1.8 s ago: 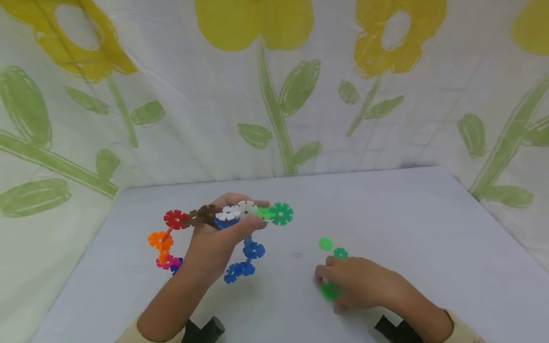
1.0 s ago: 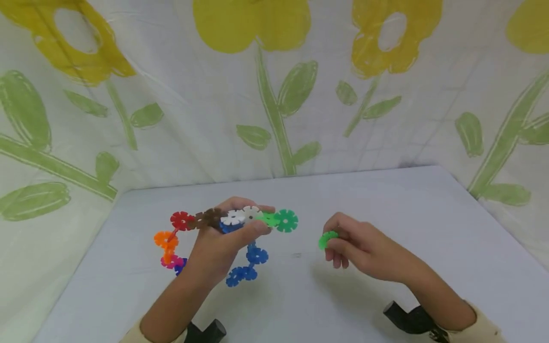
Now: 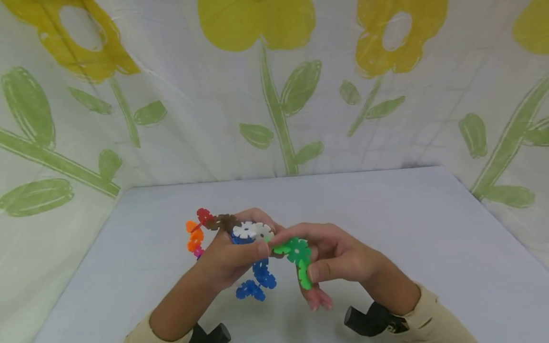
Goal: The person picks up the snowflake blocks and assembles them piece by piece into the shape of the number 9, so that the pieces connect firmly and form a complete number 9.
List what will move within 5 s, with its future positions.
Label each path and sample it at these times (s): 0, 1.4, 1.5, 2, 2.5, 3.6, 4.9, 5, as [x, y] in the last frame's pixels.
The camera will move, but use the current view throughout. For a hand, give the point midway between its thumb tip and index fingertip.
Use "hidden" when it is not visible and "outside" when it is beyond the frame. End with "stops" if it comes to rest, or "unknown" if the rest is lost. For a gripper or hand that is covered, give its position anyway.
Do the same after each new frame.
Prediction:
multicolored snowflake block assembly: [244, 232] [223, 216] [222, 214] [227, 216] [234, 219] [232, 222] [208, 203] [208, 204]
light green snowflake block: [304, 274] [289, 236] [289, 235] [292, 232] [298, 240] [302, 236] [273, 200] [272, 201]
dark green snowflake block: hidden [336, 251] [336, 250] [316, 246] [312, 253] [311, 244] [288, 210] [288, 211]
left hand: [268, 237] [248, 214] [248, 213] [254, 213] [261, 218] [260, 218] [228, 191] [229, 192]
right hand: [288, 257] [339, 251] [334, 247] [306, 238] [298, 248] [301, 237] [326, 248] [325, 244]

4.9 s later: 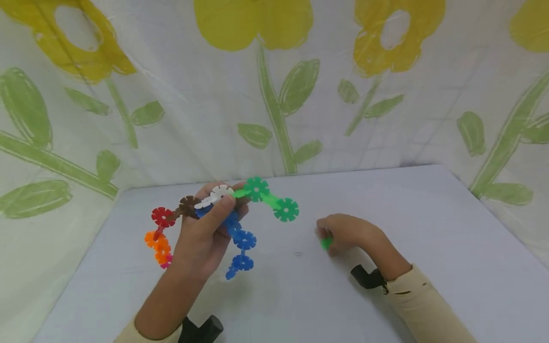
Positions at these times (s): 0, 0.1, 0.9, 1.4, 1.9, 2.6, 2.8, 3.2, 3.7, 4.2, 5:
multicolored snowflake block assembly: [207, 204] [207, 204] [223, 219] [220, 222] [218, 236] [215, 252] [221, 252] [245, 285] [241, 282] [236, 279] [216, 210]
light green snowflake block: [271, 200] [271, 201] [288, 236] [286, 237] [295, 247] [295, 229] [297, 228] [311, 239] [309, 241] [305, 238] [277, 199]
dark green snowflake block: [287, 210] [286, 211] [302, 251] [304, 251] [312, 255] [312, 227] [313, 227] [318, 228] [316, 230] [314, 232] [291, 209]
light green snowflake block: [327, 242] [327, 241] [322, 270] [322, 270] [326, 266] [323, 232] [322, 229] [323, 221] [322, 224] [322, 226] [306, 216]
left hand: [226, 191] [227, 192] [244, 214] [241, 219] [242, 231] [243, 245] [250, 249] [275, 277] [273, 279] [265, 272] [233, 194]
right hand: [325, 247] [324, 243] [308, 244] [305, 247] [310, 248] [308, 215] [308, 207] [304, 211] [308, 215] [313, 206] [297, 215]

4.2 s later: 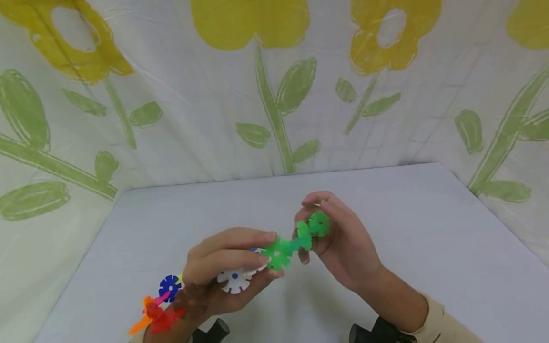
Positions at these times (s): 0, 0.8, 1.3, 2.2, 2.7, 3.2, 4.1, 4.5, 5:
multicolored snowflake block assembly: [234, 277] [214, 209] [215, 210] [214, 212] [223, 220] [242, 244] [238, 230] [237, 231] [240, 238]
light green snowflake block: [304, 235] [275, 197] [278, 195] [278, 196] [292, 212] [314, 232] [306, 225] [305, 225] [312, 231]
dark green snowflake block: [312, 230] [289, 207] [294, 203] [294, 203] [305, 221] [322, 235] [321, 236] [322, 235] [328, 237]
light green snowflake block: [320, 224] [305, 214] [306, 212] [315, 226] [320, 235] [328, 240] [337, 249] [338, 245] [340, 245]
left hand: [263, 269] [232, 193] [233, 196] [234, 199] [248, 210] [268, 234] [262, 220] [260, 221] [266, 229]
right hand: [312, 204] [295, 212] [300, 209] [296, 209] [292, 217] [323, 225] [327, 230] [329, 229] [334, 231]

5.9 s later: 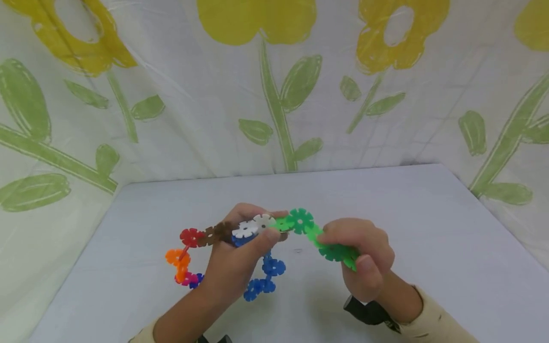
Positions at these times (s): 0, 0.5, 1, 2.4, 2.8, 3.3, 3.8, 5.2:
multicolored snowflake block assembly: [245, 231] [249, 233] [249, 237] [237, 224] [236, 222] [212, 208] [208, 207] [211, 221]
light green snowflake block: [315, 235] [318, 235] [317, 233] [307, 225] [306, 220] [278, 195] [276, 202] [277, 249]
dark green snowflake block: [333, 250] [336, 247] [331, 249] [319, 235] [319, 230] [295, 202] [293, 211] [294, 266]
light green snowflake block: [350, 259] hidden hidden [344, 234] [343, 231] [324, 214] [313, 213] [307, 284]
left hand: [272, 226] [273, 226] [275, 228] [264, 218] [261, 213] [234, 194] [231, 195] [233, 221]

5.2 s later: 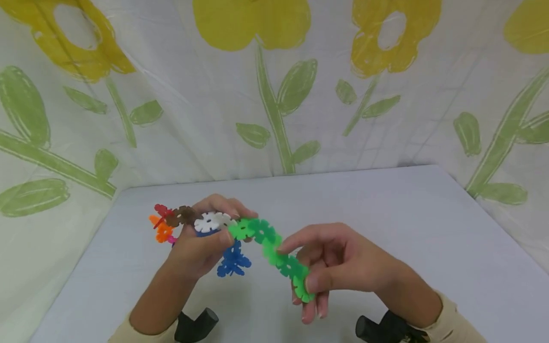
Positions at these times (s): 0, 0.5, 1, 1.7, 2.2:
multicolored snowflake block assembly: [208, 224] [202, 226] [201, 232] [207, 218] [222, 222]
light green snowflake block: [273, 251] [273, 246] [276, 249] [267, 239] [279, 249]
dark green snowflake block: [290, 267] [290, 259] [293, 262] [282, 258] [288, 271]
light green snowflake block: [303, 285] [300, 275] [302, 275] [294, 282] [296, 299]
left hand: [230, 223] [225, 227] [230, 235] [228, 217] [243, 222]
right hand: [292, 263] [286, 259] [289, 264] [281, 278] [286, 290]

